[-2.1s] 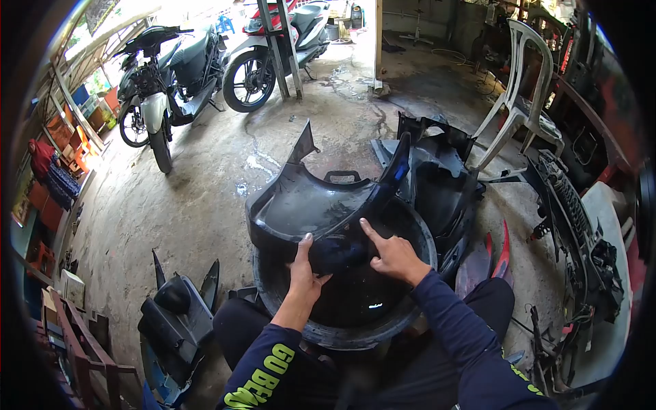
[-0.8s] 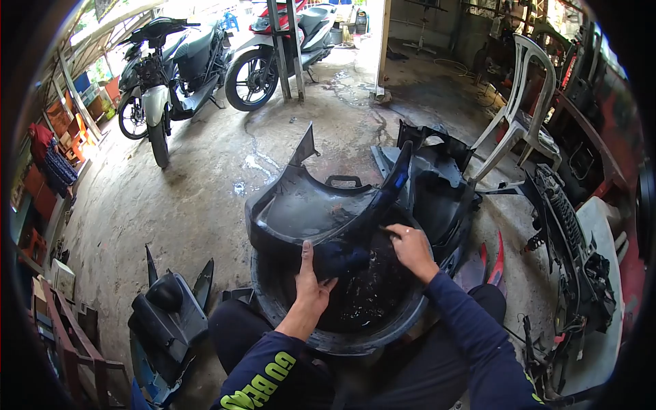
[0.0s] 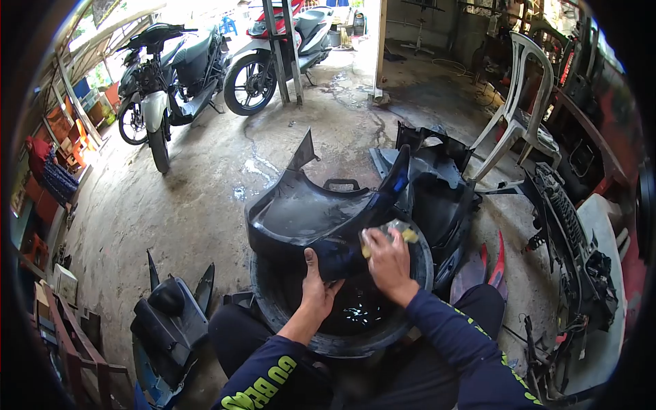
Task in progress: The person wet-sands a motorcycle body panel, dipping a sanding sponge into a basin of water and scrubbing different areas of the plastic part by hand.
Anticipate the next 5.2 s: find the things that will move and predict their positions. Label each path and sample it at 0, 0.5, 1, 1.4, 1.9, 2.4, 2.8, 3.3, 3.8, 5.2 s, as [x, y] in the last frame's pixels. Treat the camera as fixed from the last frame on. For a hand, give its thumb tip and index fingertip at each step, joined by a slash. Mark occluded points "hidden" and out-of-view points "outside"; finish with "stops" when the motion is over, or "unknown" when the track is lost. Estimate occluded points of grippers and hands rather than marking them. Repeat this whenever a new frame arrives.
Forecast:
yellow and grey sanding sponge: [390, 236] [388, 235] [379, 231] [382, 221] [376, 227] [388, 221] [376, 231] [375, 230] [372, 231] [371, 250]
left hand: [304, 249]/[329, 251] [304, 249]/[328, 251] [306, 249]/[328, 254] [302, 248]/[328, 253] [308, 244]/[332, 250] [314, 248]/[339, 253] [316, 246]/[339, 252] [316, 245]/[337, 252] [318, 245]/[340, 251] [308, 249]/[336, 249]
right hand: [372, 250]/[366, 230] [371, 245]/[365, 227] [363, 244]/[355, 226] [369, 232]/[360, 214] [360, 240]/[349, 223] [369, 233]/[362, 216] [357, 245]/[349, 230] [357, 245]/[347, 228] [356, 245]/[344, 229] [351, 260]/[348, 240]

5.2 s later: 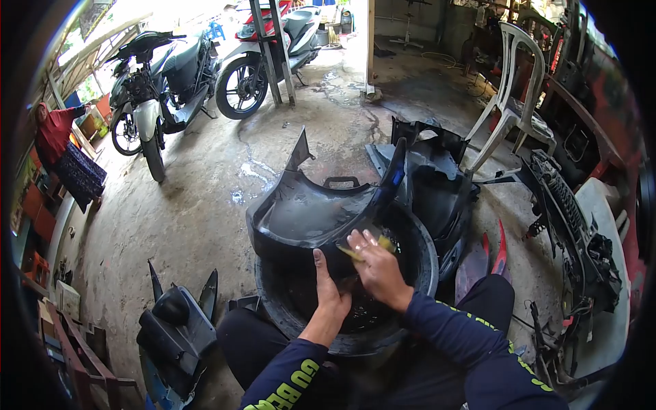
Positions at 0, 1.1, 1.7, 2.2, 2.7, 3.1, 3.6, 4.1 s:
yellow and grey sanding sponge: [376, 245] [400, 226] [409, 225] [394, 226] [373, 227] [395, 221] stops
left hand: [313, 249]/[340, 247] [322, 254]/[345, 252] [309, 243]/[331, 241] [315, 247]/[333, 247] [325, 250]/[343, 248] [321, 251]/[339, 248] [326, 255]/[342, 252] [335, 250]/[346, 247]
right hand: [357, 256]/[352, 237] [384, 228]/[378, 214] [389, 216]/[389, 205] [370, 275]/[371, 273] [367, 236]/[360, 219] [377, 222]/[371, 211] [374, 225]/[367, 217] [372, 224]/[369, 215]

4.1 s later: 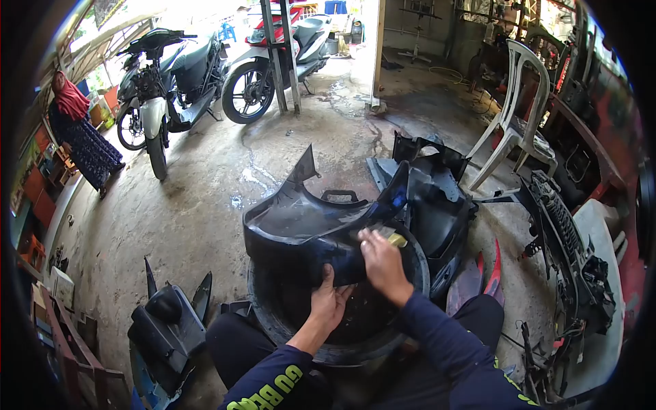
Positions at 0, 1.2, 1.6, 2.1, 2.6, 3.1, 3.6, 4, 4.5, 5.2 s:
yellow and grey sanding sponge: [387, 238] [387, 244] [391, 242] [386, 247] [384, 247] [402, 236] [388, 250] [390, 247] [386, 249] [380, 252]
left hand: [327, 263]/[339, 261] [327, 266]/[340, 264] [331, 264]/[343, 263] [327, 265]/[344, 263] [325, 266]/[338, 264] [318, 267]/[334, 265] [314, 265]/[329, 262] [315, 265]/[329, 263] [318, 265]/[331, 265] [297, 250]/[312, 254]
right hand: [365, 240]/[363, 231] [363, 254]/[362, 242] [364, 252]/[363, 238] [359, 257]/[357, 243] [358, 259]/[357, 243] [381, 249]/[373, 221] [370, 270]/[351, 236] [371, 262]/[357, 227] [381, 271]/[380, 252] [387, 254]/[381, 242]

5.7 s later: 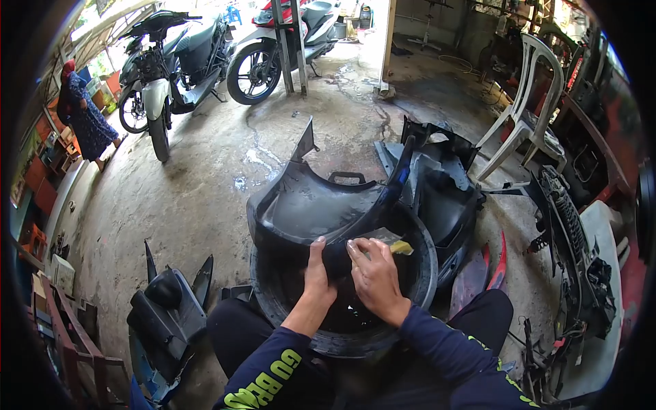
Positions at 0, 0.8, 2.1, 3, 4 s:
yellow and grey sanding sponge: [387, 242] [401, 225] [406, 221] [396, 219] [403, 217]
right hand: [357, 262]/[353, 242] [366, 244]/[365, 226] [374, 237]/[372, 219] [366, 247]/[363, 227] [369, 235]/[367, 217]

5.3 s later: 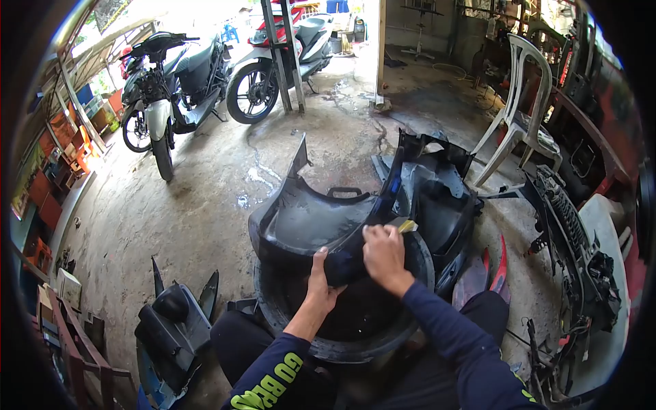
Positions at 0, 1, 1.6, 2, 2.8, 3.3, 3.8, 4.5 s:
yellow and grey sanding sponge: [400, 227] [405, 230] [391, 229] [382, 228] [392, 242] [394, 246] [392, 237] [390, 240]
left hand: [322, 247]/[337, 252] [315, 244]/[329, 250] [299, 245]/[315, 250] [302, 243]/[315, 252] [303, 256]/[319, 255] [329, 258]/[326, 260] stops
right hand: [368, 243]/[365, 228] [374, 237]/[370, 224] [381, 277]/[381, 275] [386, 231]/[383, 219] [371, 253]/[369, 232] [368, 254]/[363, 235] [362, 253]/[358, 236] [364, 257]/[358, 237]

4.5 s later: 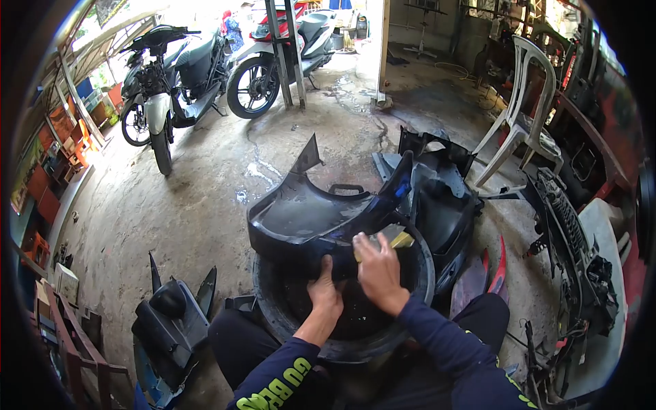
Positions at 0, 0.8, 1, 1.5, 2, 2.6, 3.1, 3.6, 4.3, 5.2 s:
yellow and grey sanding sponge: [392, 239] [398, 236] [393, 232] [398, 228] [391, 235] [397, 231] [394, 229] [390, 233] [392, 237] [406, 241]
right hand: [365, 256]/[359, 235] [370, 248]/[366, 230] [369, 253]/[361, 233] [371, 248]/[365, 232] [364, 257]/[357, 238] [369, 242]/[365, 224] [366, 243]/[364, 226] [362, 246]/[360, 230] [362, 247]/[359, 233] [380, 234]/[377, 224]

